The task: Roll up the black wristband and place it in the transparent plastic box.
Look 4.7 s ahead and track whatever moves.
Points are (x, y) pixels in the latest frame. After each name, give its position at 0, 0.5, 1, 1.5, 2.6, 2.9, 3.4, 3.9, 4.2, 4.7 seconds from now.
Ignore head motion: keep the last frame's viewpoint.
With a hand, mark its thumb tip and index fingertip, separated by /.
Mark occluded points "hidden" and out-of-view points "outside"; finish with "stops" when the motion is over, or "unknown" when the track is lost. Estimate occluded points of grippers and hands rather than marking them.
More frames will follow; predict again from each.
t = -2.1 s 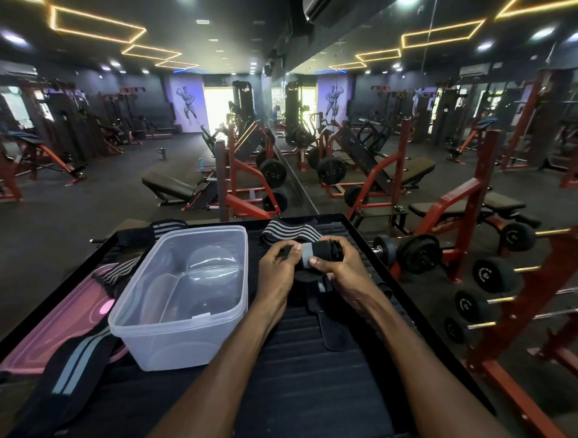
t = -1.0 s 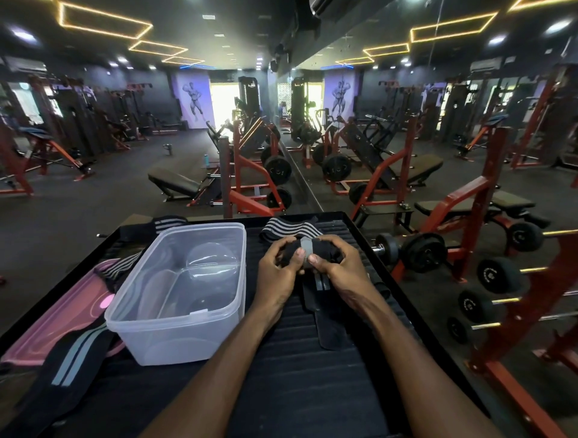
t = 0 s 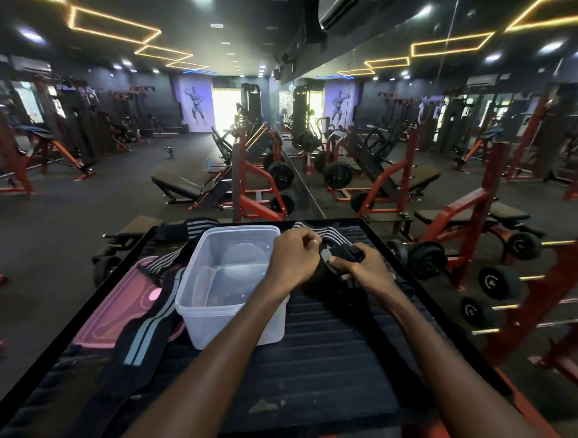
black wristband with grey band: (340, 257) (294, 235) (233, 246) (215, 266) stops
black wristband with grey band: (398, 286) (398, 286) (398, 286) (398, 286) (405, 263) (400, 272) (328, 225) (253, 247) (247, 255) (242, 259)
left hand: (311, 240)/(320, 242) (237, 231)/(241, 232) (212, 260)/(209, 248) (210, 260)/(207, 247) (280, 240)/(285, 243) (278, 241)/(284, 244) (267, 229)/(273, 229) (222, 238)/(226, 239) (219, 245)/(219, 246) (217, 249)/(219, 249)
right hand: (327, 258)/(337, 255) (289, 232)/(302, 223) (236, 253)/(244, 237) (215, 268)/(227, 256) (382, 284)/(389, 271) (378, 283)/(398, 273) (310, 232)/(313, 222) (249, 261)/(249, 234) (247, 266)/(248, 245) (244, 264)/(245, 243)

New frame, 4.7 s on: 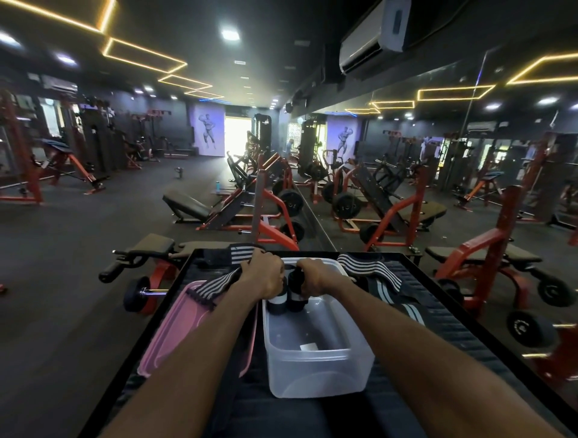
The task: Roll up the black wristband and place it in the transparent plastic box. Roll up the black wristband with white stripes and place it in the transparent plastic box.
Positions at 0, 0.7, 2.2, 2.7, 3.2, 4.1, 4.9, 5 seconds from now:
black wristband with two pale stripes: (240, 354) (240, 354) (225, 370) (351, 358) (495, 351) (493, 367) (477, 365) (476, 368)
black wristband with four white stripes: (369, 269) (369, 269) (369, 269) (369, 269) (369, 269) (369, 269) (374, 282) (369, 281)
left hand: (278, 278)/(278, 278) (272, 253)/(275, 259) (230, 266)/(232, 273) (290, 235)/(298, 242) (383, 250)/(388, 268) (406, 317)/(414, 322) (396, 304)/(395, 283) (394, 308)/(396, 284)
right hand: (301, 295)/(300, 273) (311, 263)/(307, 252) (254, 264)/(255, 274) (287, 240)/(281, 243) (400, 256)/(398, 256) (436, 309)/(431, 303) (449, 308)/(444, 311) (449, 307)/(443, 310)

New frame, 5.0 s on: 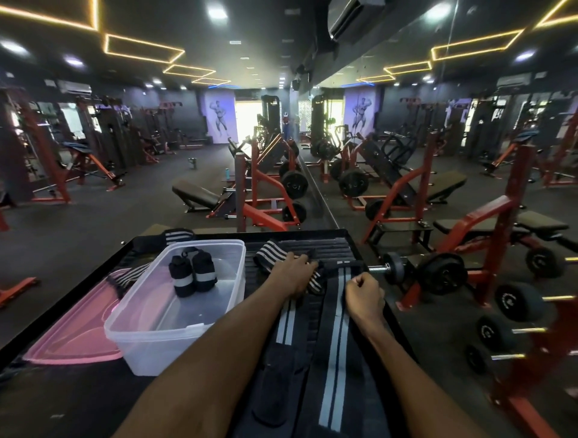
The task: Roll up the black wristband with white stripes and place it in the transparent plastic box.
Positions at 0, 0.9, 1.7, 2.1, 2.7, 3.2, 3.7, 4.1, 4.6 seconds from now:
black wristband with two pale stripes: (284, 334) (284, 334) (294, 325) (291, 323) (291, 333) (279, 335) (284, 326) (285, 316) (291, 308)
black wristband with two pale stripes: (338, 348) (335, 349) (337, 357) (336, 363) stops
black wristband with four white stripes: (282, 261) (277, 262) (253, 258) stops
left hand: (303, 287)/(313, 263) (270, 244)/(240, 239) (301, 263)/(294, 264) (296, 261)/(307, 261) (292, 264)/(303, 263) (296, 246)/(292, 250) (297, 256)/(297, 262) (297, 255)/(293, 266) (300, 261)/(300, 263)
right hand: (355, 285)/(349, 288) (337, 287)/(333, 284) (329, 277)/(325, 280) (320, 274)/(322, 269) (317, 263)/(321, 251) (305, 260)/(303, 258) (307, 265)/(307, 264) (303, 269)/(304, 265) (305, 269)/(305, 262)

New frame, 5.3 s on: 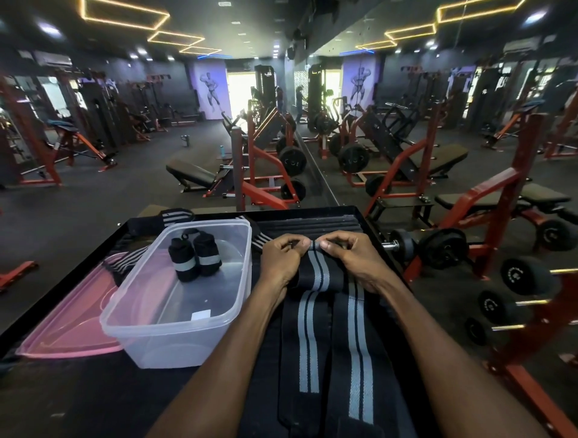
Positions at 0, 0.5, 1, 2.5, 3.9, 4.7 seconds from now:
black wristband with two pale stripes: (312, 294) (311, 293) (311, 286) (305, 279) (304, 274) (308, 261)
left hand: (308, 242)/(311, 240) (306, 244)/(309, 238) (307, 240)/(310, 238) (299, 233)/(299, 240) (298, 237)/(297, 239) (307, 227)/(303, 239)

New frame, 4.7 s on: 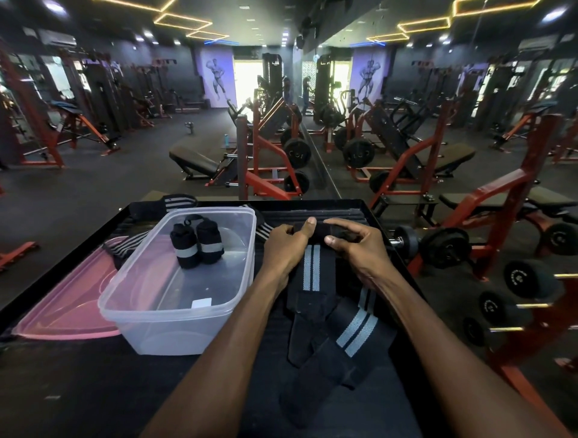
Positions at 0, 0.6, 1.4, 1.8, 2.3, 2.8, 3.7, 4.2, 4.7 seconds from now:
black wristband with two pale stripes: (313, 253) (311, 252) (313, 241) (311, 233) (317, 232) (316, 233) (315, 232) (319, 227) (304, 211)
left hand: (315, 218)/(309, 230) (306, 222)/(306, 234) (307, 224)/(307, 224) (308, 225)/(309, 225) (310, 225)/(307, 223) (315, 219)/(310, 225) (316, 237)/(311, 219) (317, 233)/(314, 216) (293, 210)/(293, 202)
right hand: (324, 240)/(325, 222) (318, 249)/(320, 228) (320, 240)/(322, 228) (320, 237)/(319, 225) (317, 244)/(319, 227) (321, 243)/(321, 224) (321, 239)/(321, 229) (321, 240)/(322, 224) (301, 223)/(301, 208)

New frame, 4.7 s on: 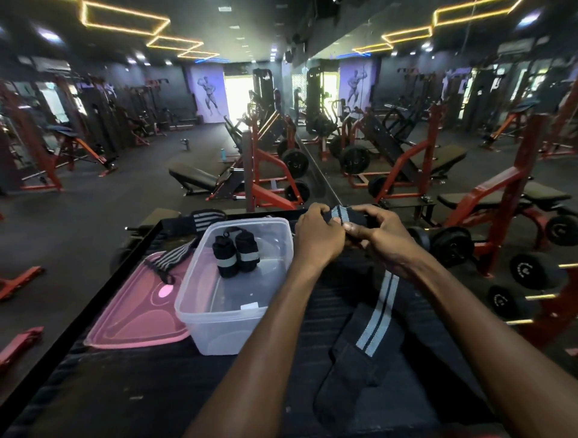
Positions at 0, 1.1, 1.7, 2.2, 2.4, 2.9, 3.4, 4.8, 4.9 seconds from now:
black wristband with two pale stripes: (342, 218) (235, 252) (230, 274) (220, 275) stops
black wristband with two pale stripes: (377, 318) (377, 318) (377, 318) (377, 318) (377, 318) (378, 313) (387, 317) (393, 317) (394, 317)
left hand: (334, 217)/(331, 210) (222, 244)/(219, 238) (214, 250)/(212, 243) (212, 237)/(209, 233) (250, 221)/(249, 225) (374, 270)/(363, 269) (385, 281)/(374, 280) (358, 254)/(360, 252) (359, 254)/(361, 252)
right hand: (341, 228)/(339, 214) (224, 256)/(237, 234) (222, 275)/(227, 263) (228, 262)/(231, 259) (252, 236)/(259, 239) (396, 255)/(393, 248) (401, 258)/(403, 253) (367, 254)/(365, 253) (368, 254)/(365, 252)

